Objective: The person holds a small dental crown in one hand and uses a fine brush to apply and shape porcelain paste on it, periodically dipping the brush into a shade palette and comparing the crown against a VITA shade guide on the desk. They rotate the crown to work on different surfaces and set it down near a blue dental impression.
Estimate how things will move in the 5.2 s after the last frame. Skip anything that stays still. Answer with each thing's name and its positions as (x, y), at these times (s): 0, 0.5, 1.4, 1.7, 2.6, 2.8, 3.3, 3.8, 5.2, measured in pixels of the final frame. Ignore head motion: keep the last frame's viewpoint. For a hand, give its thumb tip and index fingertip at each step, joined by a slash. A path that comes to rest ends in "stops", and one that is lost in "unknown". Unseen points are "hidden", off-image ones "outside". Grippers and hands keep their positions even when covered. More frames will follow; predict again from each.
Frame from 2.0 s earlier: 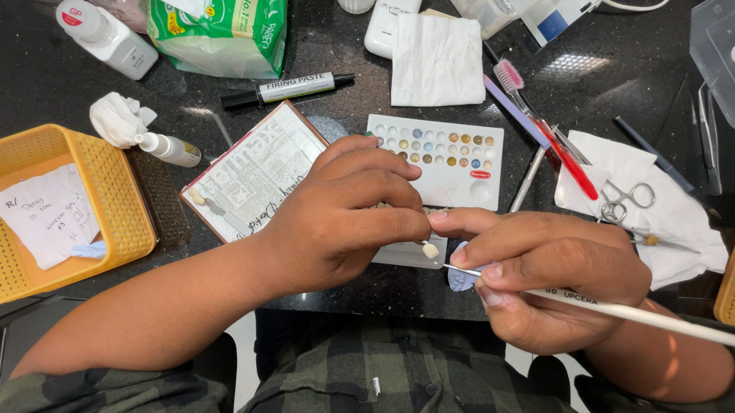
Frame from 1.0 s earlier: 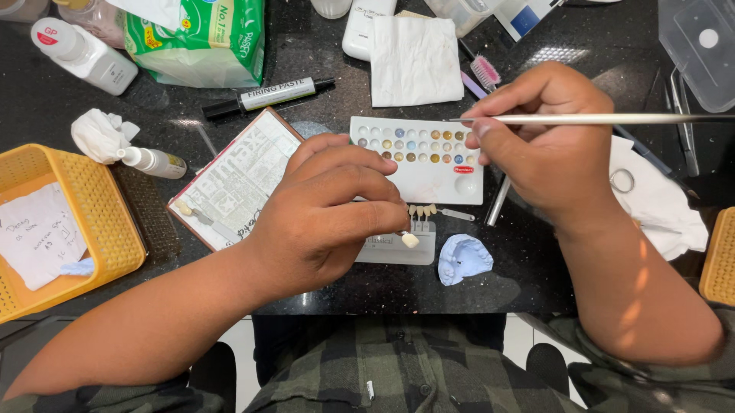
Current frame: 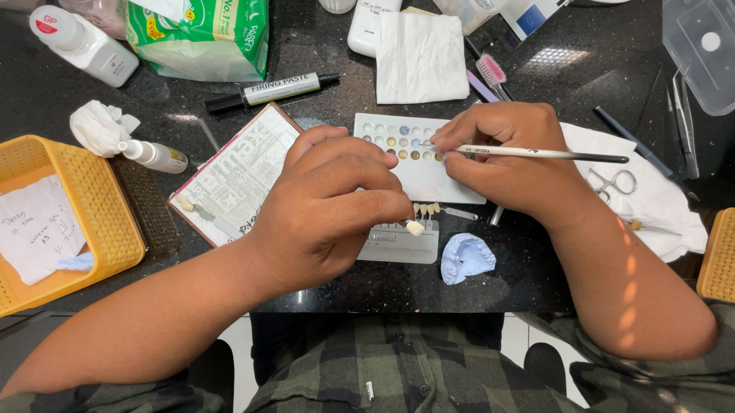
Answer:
white-handled fine brush: (528, 153) (527, 156) (589, 169) (604, 238) (606, 278) (602, 276) (607, 277) (601, 279) (595, 285)
small ivory dental crown on holder: (415, 228) (416, 228) (418, 226) (423, 239) (426, 249) stops
left hand: (382, 202)/(405, 215) (380, 203)/(404, 213) (388, 208)/(406, 211) (399, 222)/(416, 220) (403, 230)/(417, 231) (404, 231)/(416, 231) stops
right hand: (449, 157)/(444, 149) (448, 159)/(447, 151) (491, 181)/(507, 172) (490, 246)/(505, 232) (481, 265)/(497, 249) (479, 263)/(499, 251) (484, 263)/(499, 250) (478, 264)/(496, 252) (474, 269)/(491, 255)

